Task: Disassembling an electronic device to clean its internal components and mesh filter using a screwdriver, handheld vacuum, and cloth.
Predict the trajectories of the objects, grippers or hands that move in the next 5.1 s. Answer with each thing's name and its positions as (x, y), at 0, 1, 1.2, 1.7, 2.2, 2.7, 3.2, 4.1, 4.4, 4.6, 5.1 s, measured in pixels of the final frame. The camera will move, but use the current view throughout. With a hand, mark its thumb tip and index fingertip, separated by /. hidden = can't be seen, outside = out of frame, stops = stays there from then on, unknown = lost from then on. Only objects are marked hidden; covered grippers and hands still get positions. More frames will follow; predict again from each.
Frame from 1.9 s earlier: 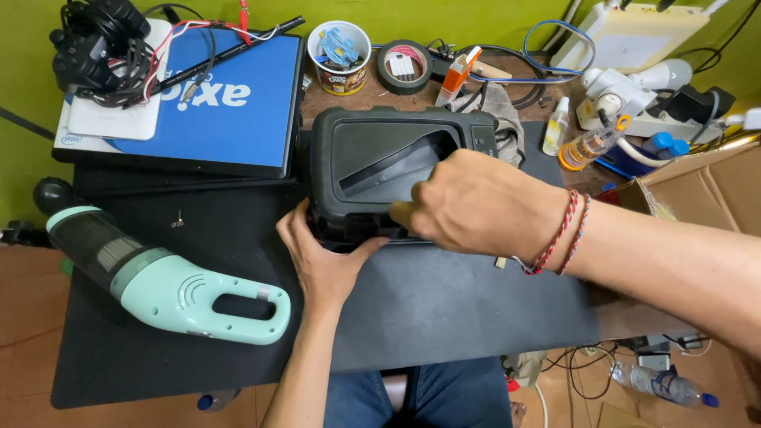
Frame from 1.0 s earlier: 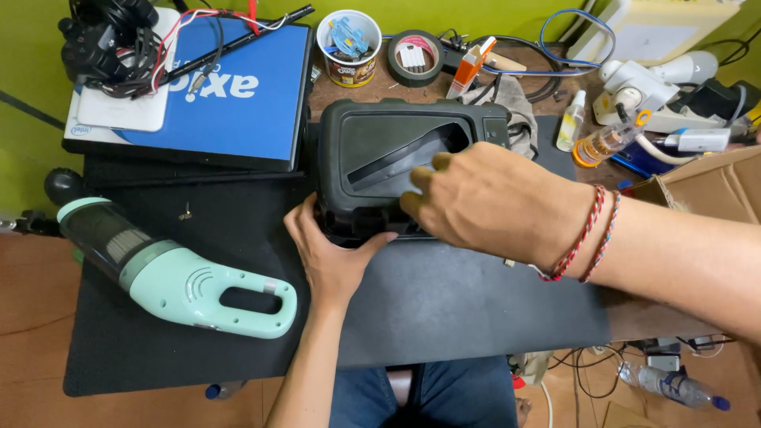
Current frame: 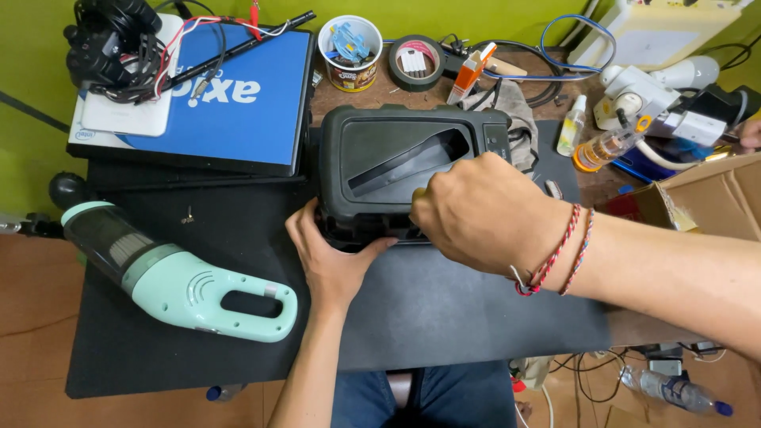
black portable speaker: (408, 172) (407, 173) (406, 171) (407, 171) (409, 173) (411, 171) (410, 176) (422, 180) (423, 178) (428, 178) (422, 173)
yellow screwdriver with clear handle: hidden hidden hidden hidden hidden hidden hidden (542, 170) (575, 218) (562, 237) (576, 228)
left hand: (393, 237)/(318, 200) (393, 237)/(317, 201) (393, 239)/(316, 200) (393, 236)/(316, 199) (394, 239)/(317, 196) (395, 239)/(318, 194) (393, 239)/(319, 197) (381, 242)/(320, 203) (323, 212)/(317, 198) (357, 179)/(332, 179) (357, 207)/(333, 189)
right hand: (427, 209)/(448, 214) (421, 220)/(444, 229) (426, 209)/(449, 221) (425, 223)/(445, 229) (445, 214)/(466, 234) (441, 213)/(469, 232) (424, 225)/(438, 231) (555, 169)/(573, 160) (574, 239)/(577, 247) (556, 255)/(570, 260) (537, 220)/(519, 205)

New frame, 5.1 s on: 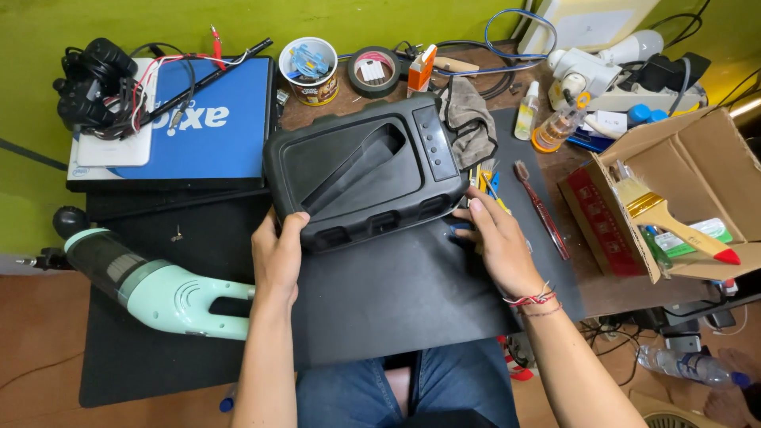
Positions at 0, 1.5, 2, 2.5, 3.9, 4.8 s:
black portable speaker: (366, 172) (405, 275) (420, 279) (396, 257) (364, 124) (388, 109)
left hand: (309, 209)/(291, 196) (232, 310)/(271, 236) (277, 296)/(303, 249) (266, 296)/(271, 241) (307, 186)/(321, 177) (326, 213)/(315, 192)
right hand: (474, 203)/(464, 192) (569, 231)/(494, 214) (527, 214)/(494, 189) (498, 182)/(448, 193) (376, 164)/(414, 71) (454, 141)/(477, 83)

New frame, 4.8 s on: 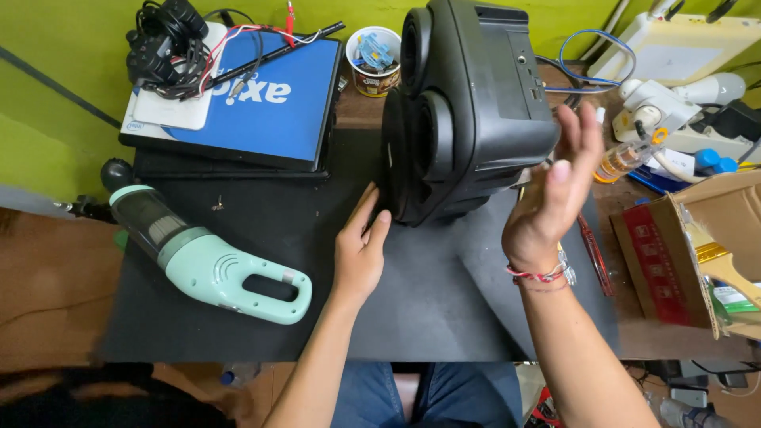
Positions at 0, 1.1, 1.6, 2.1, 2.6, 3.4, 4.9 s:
mint green handheld vacuum body: (232, 277) (274, 227) (298, 245) (320, 224) (264, 246) (237, 295) (241, 295)
clear vacuum dust canister with filter and nozzle: (145, 218) (145, 218) (161, 238) (14, 275) (28, 285) (92, 238) (123, 238)
left hand: (388, 211)/(377, 187) (112, 285)/(129, 265) (167, 214)/(88, 241) outside outside/(12, 251) (89, 221)/(43, 205) (132, 253)/(163, 230)
right hand: (564, 162)/(593, 104) (311, 282)/(321, 275) (328, 285)/(346, 288) (354, 274)/(371, 273) (293, 287)/(307, 285) (274, 325)/(298, 316) (282, 313)/(301, 313)

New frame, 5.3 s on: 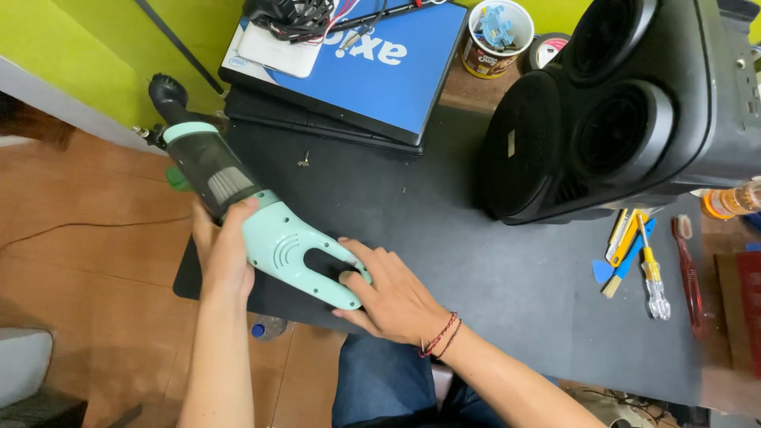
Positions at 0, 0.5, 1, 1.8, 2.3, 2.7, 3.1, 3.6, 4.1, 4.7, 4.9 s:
black portable speaker: (618, 109) (618, 109) (618, 109) (626, 119) (535, 75) (517, 77) (576, 169) (630, 195) (684, 225) (627, 237) (609, 247)
mint green handheld vacuum body: (297, 253) (298, 262) (303, 253) (348, 257) stops
clear vacuum dust canister with filter and nozzle: (210, 166) (248, 151) (252, 148) (262, 151) stops
left hand: (264, 198)/(222, 179) (270, 187)/(227, 163) (272, 185)/(224, 171) (588, 237)/(524, 144) (552, 173)/(457, 116) (520, 166)/(443, 99) (516, 246)/(473, 157) (649, 214)/(599, 131) (741, 219)/outside (527, 200)/(509, 169) (511, 199)/(489, 166)
right hand: (332, 303)/(349, 283) (334, 326)/(333, 291) (385, 293)/(382, 272) (563, 225)/(631, 177) (514, 245)/(561, 189) (569, 256)/(593, 219) (758, 250)/(700, 188) outside outside/(744, 171) outside/(734, 179) outside/(720, 183)

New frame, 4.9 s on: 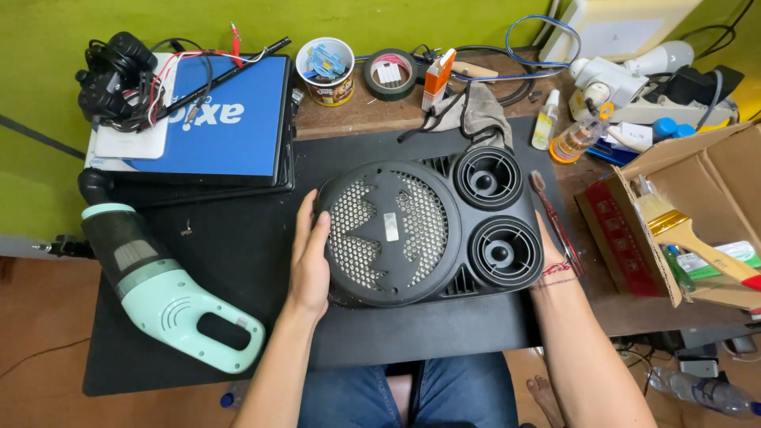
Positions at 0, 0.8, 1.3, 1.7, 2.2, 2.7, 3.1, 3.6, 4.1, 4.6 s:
black portable speaker: (428, 228) (387, 174) (360, 206) (371, 199) (385, 182) stops
gray cleaning cloth: (482, 115) (482, 115) (482, 115) (482, 115) (482, 115) (486, 111) (531, 97) (542, 97) (557, 98) (576, 98)
left hand: (325, 215)/(314, 189) (296, 244)/(276, 221) (300, 278)/(297, 275) (324, 264)/(302, 238) (320, 248)/(313, 218) (302, 234)/(307, 196) (301, 233)/(305, 199) (309, 231)/(310, 197) (302, 196)/(305, 188) outside
right hand: (539, 157)/(497, 146) (466, 204)/(477, 151) (421, 175)/(403, 162) (436, 168)/(425, 152) (508, 209)/(508, 194) (487, 136)/(497, 111) (596, 25)/(591, 30) unknown

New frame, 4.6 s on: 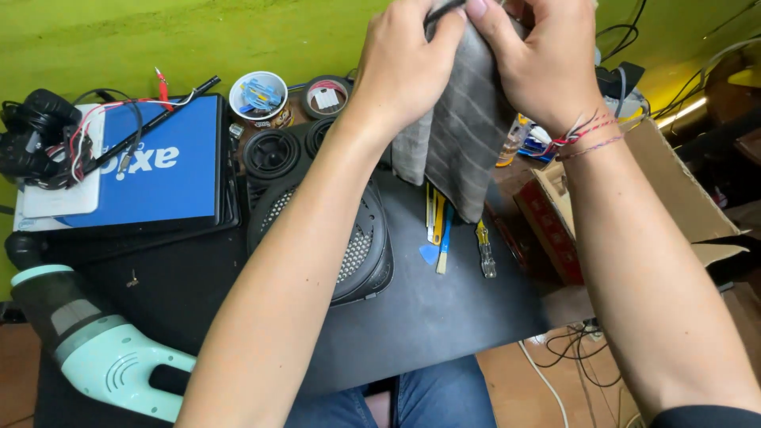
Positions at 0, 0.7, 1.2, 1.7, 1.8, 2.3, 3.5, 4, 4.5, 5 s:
gray cleaning cloth: (458, 119) (465, 69) (447, 43) (468, 52) (483, 51) (443, 58) (429, 64) (392, 30) (315, 12) (316, 21)
small orange and white carton: (359, 95) (359, 95) (359, 95) (359, 95) (359, 95) (359, 95) (359, 95) (365, 86) (368, 79) (374, 82)
left hand: (453, 15)/(452, 14) outside outside outside outside outside (431, 59)/(443, 71) outside/(362, 0) outside/(281, 0) outside/(281, 6)
right hand: (481, 6)/(492, 8) (481, 64)/(457, 70) (463, 92)/(447, 85) (476, 91)/(478, 79) (464, 81)/(477, 59) (478, 84)/(484, 72) (468, 88)/(497, 29) (420, 80)/(410, 81) (350, 106)/(369, 87) (366, 104)/(383, 88)

